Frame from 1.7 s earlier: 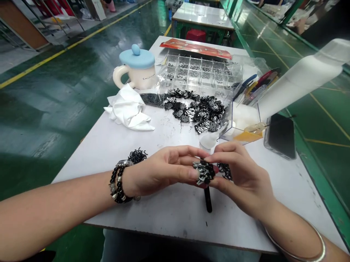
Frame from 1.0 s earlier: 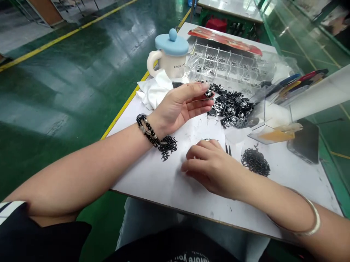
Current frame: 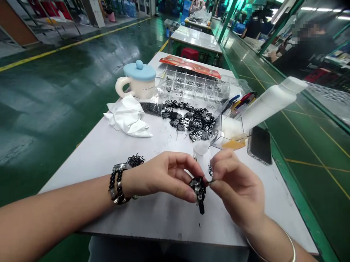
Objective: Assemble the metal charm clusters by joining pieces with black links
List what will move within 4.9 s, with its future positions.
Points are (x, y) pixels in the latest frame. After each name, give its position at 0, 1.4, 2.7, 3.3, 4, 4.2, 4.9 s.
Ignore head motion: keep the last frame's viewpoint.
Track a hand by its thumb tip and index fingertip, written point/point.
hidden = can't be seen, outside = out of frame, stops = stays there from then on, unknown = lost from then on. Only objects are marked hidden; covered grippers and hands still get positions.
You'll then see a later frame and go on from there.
black and silver charm cluster: (198, 187) (197, 206) (197, 214) (196, 219) (195, 171) (197, 172) (190, 157)
left hand: (197, 203)/(203, 177) (190, 242)/(200, 199) (193, 246)/(201, 209) (196, 254)/(194, 218) (197, 172)/(200, 163) (198, 173)/(201, 164) (193, 158)/(194, 152)
right hand: (210, 179)/(215, 180) (201, 206)/(206, 205) (200, 219)/(199, 210) (198, 230)/(192, 217) (237, 193)/(234, 189) (231, 190)/(228, 189) (230, 196)/(219, 198)

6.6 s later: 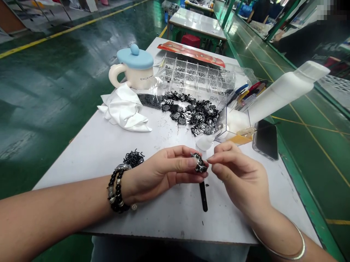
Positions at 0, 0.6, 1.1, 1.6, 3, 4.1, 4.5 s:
black and silver charm cluster: (200, 163) (200, 166) (201, 168) (201, 168) (201, 165) (203, 178) (209, 171)
left hand: (202, 162)/(203, 158) (203, 165)/(202, 159) (204, 168)/(203, 161) (204, 169)/(200, 162) (203, 161)/(206, 163) (204, 175)/(212, 169) (204, 186)/(208, 153)
right hand: (211, 166)/(209, 162) (211, 168)/(209, 170) (213, 168)/(211, 171) (214, 172)/(210, 174) (218, 170)/(217, 162) (204, 188)/(204, 167) (215, 180)/(208, 168)

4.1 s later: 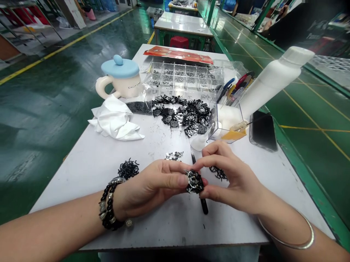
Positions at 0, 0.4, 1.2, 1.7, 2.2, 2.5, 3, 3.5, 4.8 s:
black and silver charm cluster: (194, 182) (200, 174) (189, 187) (188, 192) (190, 180) (188, 180) (185, 175) (190, 175) (192, 186)
left hand: (192, 180)/(202, 172) (193, 192)/(195, 156) (183, 189)/(201, 184) (179, 189)/(193, 189) (196, 194)/(188, 181) (191, 183)/(188, 177) (186, 178)/(182, 171) (191, 176)/(184, 170) (187, 192)/(186, 180)
right hand: (197, 192)/(194, 171) (205, 184)/(200, 171) (197, 190)/(191, 186) (194, 193)/(191, 187) (195, 183)/(202, 192) (192, 179)/(198, 189) (201, 167)/(207, 168) (189, 183)/(195, 170) unknown

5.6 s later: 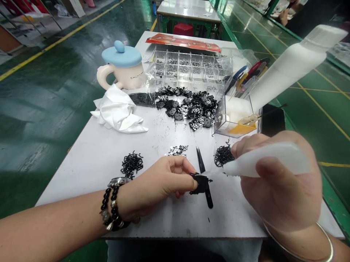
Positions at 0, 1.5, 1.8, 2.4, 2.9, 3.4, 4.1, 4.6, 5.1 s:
black and silver charm cluster: (200, 183) (196, 180) (196, 179) (195, 179) (197, 179) (197, 179) (196, 179) (195, 178) (194, 176)
small translucent glue bottle: (268, 160) (287, 165) (207, 135) (199, 133) stops
thin dark applicator stick: (265, 114) (265, 114) (265, 114) (267, 110) (236, 148) (233, 150) (249, 154) (309, 103) (274, 156)
left hand: (197, 190)/(195, 177) (192, 187)/(194, 176) (192, 186)/(192, 175) (191, 185)/(191, 173) (191, 185)/(193, 173) (191, 186)/(192, 174) (191, 184)/(193, 172) (192, 183)/(192, 172) (194, 180)/(191, 171)
right hand: (263, 159)/(269, 166) (293, 160)/(279, 162) (211, 138)/(221, 134) (273, 106)/(274, 98) (264, 132)/(274, 122) (251, 137)/(257, 127) (274, 134)/(290, 116) (330, 104)/outside (300, 140)/(349, 133)

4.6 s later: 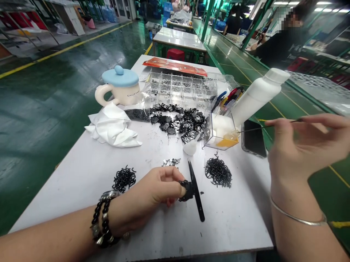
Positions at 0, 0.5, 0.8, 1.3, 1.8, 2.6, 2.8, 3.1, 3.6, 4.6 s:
thin dark applicator stick: (269, 126) (246, 169) (226, 177) (227, 178) (294, 128) (241, 129) stops
right hand: (284, 126)/(318, 112) (262, 156)/(288, 151) (231, 176)/(253, 167) (233, 177)/(255, 169) (304, 127)/(345, 125) (189, 197)/(186, 176) (189, 196)/(186, 178) (191, 197)/(187, 181) stops

